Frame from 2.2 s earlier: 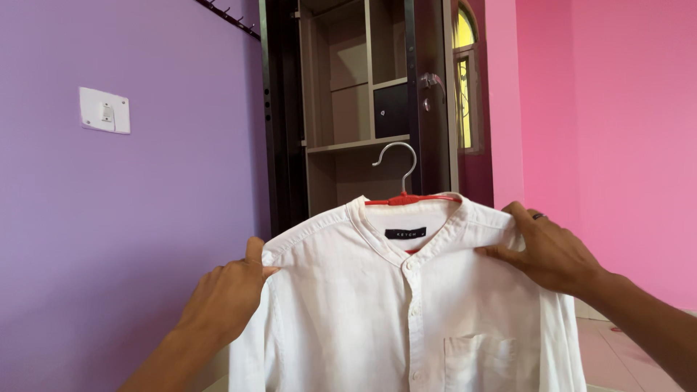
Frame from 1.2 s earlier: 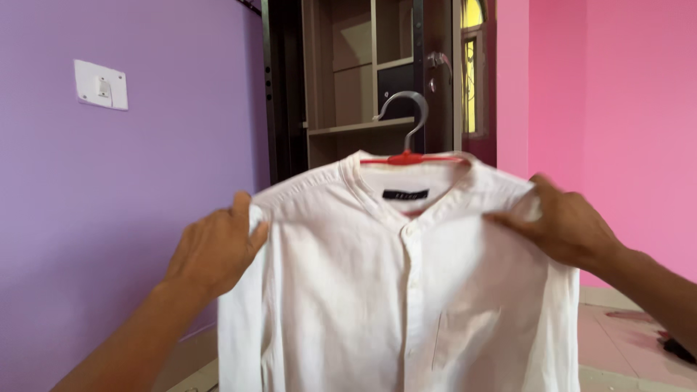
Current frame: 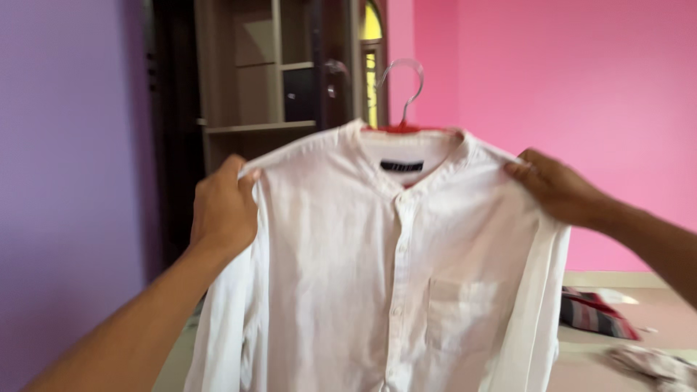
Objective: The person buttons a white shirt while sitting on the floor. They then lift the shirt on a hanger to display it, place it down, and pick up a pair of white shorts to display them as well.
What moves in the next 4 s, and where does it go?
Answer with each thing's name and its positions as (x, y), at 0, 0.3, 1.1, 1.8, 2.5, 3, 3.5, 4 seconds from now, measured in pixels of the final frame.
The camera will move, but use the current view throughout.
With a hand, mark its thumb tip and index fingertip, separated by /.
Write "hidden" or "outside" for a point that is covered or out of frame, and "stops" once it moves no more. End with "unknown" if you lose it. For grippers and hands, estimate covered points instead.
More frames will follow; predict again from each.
white shirt on red hanger: (392, 267) (505, 228) outside outside outside outside outside outside
left hand: (255, 169)/(249, 182) (365, 134)/(356, 146) (619, 188)/(603, 212) outside outside outside outside (410, 352)/(386, 331)
right hand: (513, 168)/(514, 182) (680, 113)/(686, 128) outside outside (653, 377)/(665, 390) (611, 370)/(623, 374) (610, 388)/outside (516, 330)/(519, 316)

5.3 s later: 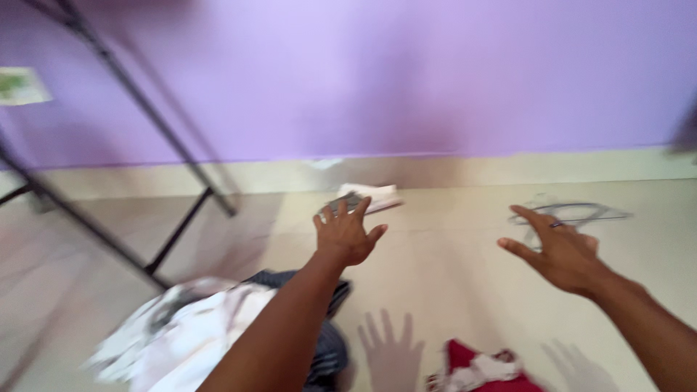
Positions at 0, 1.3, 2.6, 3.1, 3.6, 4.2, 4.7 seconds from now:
white and grey shirt: (202, 338) (300, 319) outside outside outside hidden outside
left hand: (382, 229)/(365, 198) (371, 179)/(372, 181) outside outside outside unknown
right hand: (500, 246)/(515, 211) (342, 249)/(376, 176) unknown

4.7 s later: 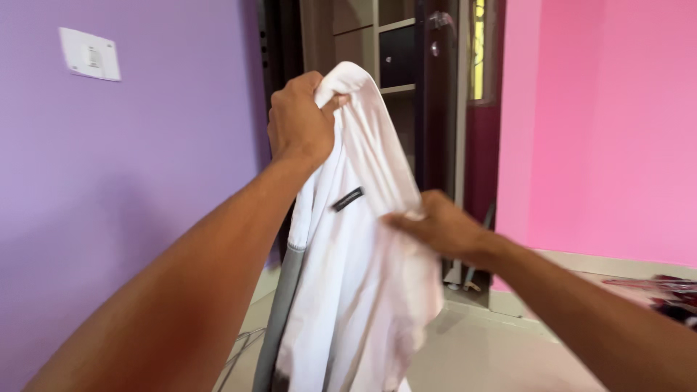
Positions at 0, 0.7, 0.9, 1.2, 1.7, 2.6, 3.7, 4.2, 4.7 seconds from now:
white and grey shirt: (354, 256) (410, 248) (402, 226) (404, 221) (434, 202) (463, 196) (465, 134) (447, 180) (415, 345)
left hand: (347, 96)/(331, 102) (324, 123)/(307, 133) (319, 110)/(304, 116) (306, 106)/(296, 104) (308, 74)/(290, 85) (313, 59)/(298, 85) outside (278, 37)/(279, 50) (329, 269)/(316, 272)
right hand: (388, 218)/(402, 230) (505, 182)/(512, 176) (536, 115)/(536, 118) (553, 80)/(558, 82) (595, 31)/(625, 53) (602, 65)/(607, 73) outside (635, 16)/(634, 39) (482, 255)/(496, 261)

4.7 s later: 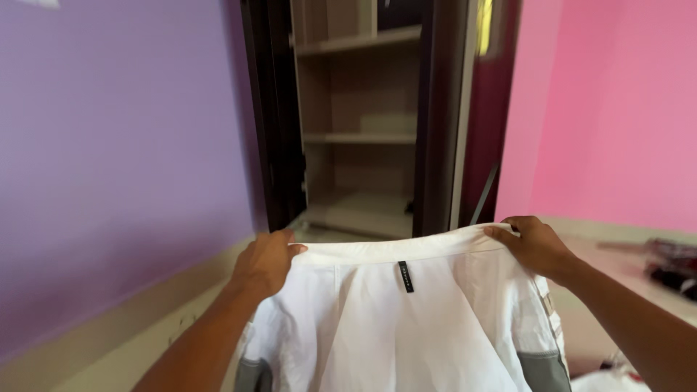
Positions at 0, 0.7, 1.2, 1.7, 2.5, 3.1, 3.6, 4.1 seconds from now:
white and grey shirt: (403, 327) (387, 375) outside outside stops
grey wire hanger: hidden (221, 318) (221, 318) (221, 318) (204, 341) (243, 329) (310, 317) (233, 309)
grey wire hanger: hidden (211, 307) (211, 307) (211, 307) (211, 307) (250, 316) (328, 324) (226, 339)
left hand: (303, 244)/(288, 247) (330, 331)/(309, 324) (321, 358)/(315, 354) (253, 367)/(232, 359) (222, 364)/(211, 368) (243, 377)/(240, 365) (265, 331)/(271, 319) (210, 338)/(196, 320)
right hand: (486, 228)/(499, 233) (439, 328)/(456, 313) (423, 361)/(440, 341) (332, 360)/(336, 332) (271, 358)/(286, 335) (273, 377)/(274, 330) (343, 333)/(339, 288) (363, 342)/(362, 296)

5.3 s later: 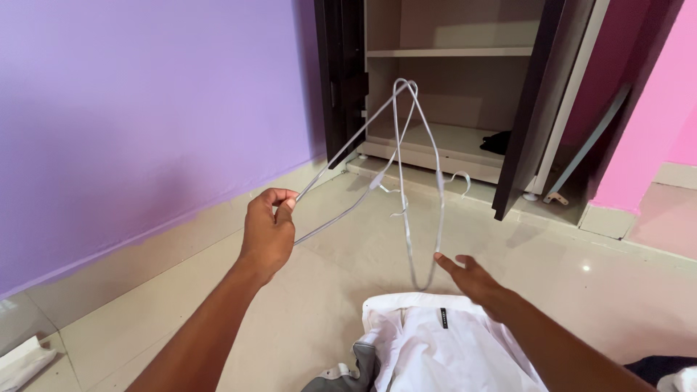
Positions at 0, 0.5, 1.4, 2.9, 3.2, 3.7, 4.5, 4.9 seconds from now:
grey wire hanger: (354, 174) (358, 183) (216, 213) (437, 232) (458, 227) (477, 291) (432, 322) (432, 326)
grey wire hanger: (420, 185) (407, 195) (319, 299) (217, 344) stops
left hand: (290, 204)/(297, 203) (315, 222)/(319, 219) (189, 266)/(192, 264) (420, 282)/(429, 291) (487, 301)/(487, 303) (434, 260)/(410, 246) (404, 304)/(392, 308) (359, 299)/(345, 300)
right hand: (437, 256)/(459, 259) (430, 224)/(424, 224) (336, 303)/(332, 304) (510, 253)/(490, 269) (513, 262)/(505, 248) (578, 285)/(549, 272) (485, 311)/(484, 312) (495, 315)/(499, 312)

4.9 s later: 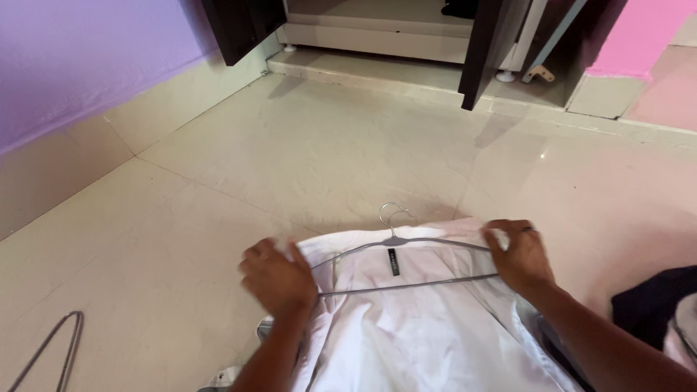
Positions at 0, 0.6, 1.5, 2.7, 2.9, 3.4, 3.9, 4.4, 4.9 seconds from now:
white and grey shirt: (408, 327) (411, 313) (413, 316) outside outside outside outside outside outside
left hand: (292, 243)/(272, 247) (299, 249)/(291, 250) (334, 257)/(324, 255) outside/(438, 376) outside/(432, 385) outside outside outside (441, 352)/(403, 310)
right hand: (486, 235)/(490, 229) (510, 254)/(511, 257) (506, 238)/(510, 233) outside/(539, 380) outside/(529, 387) outside outside outside outside

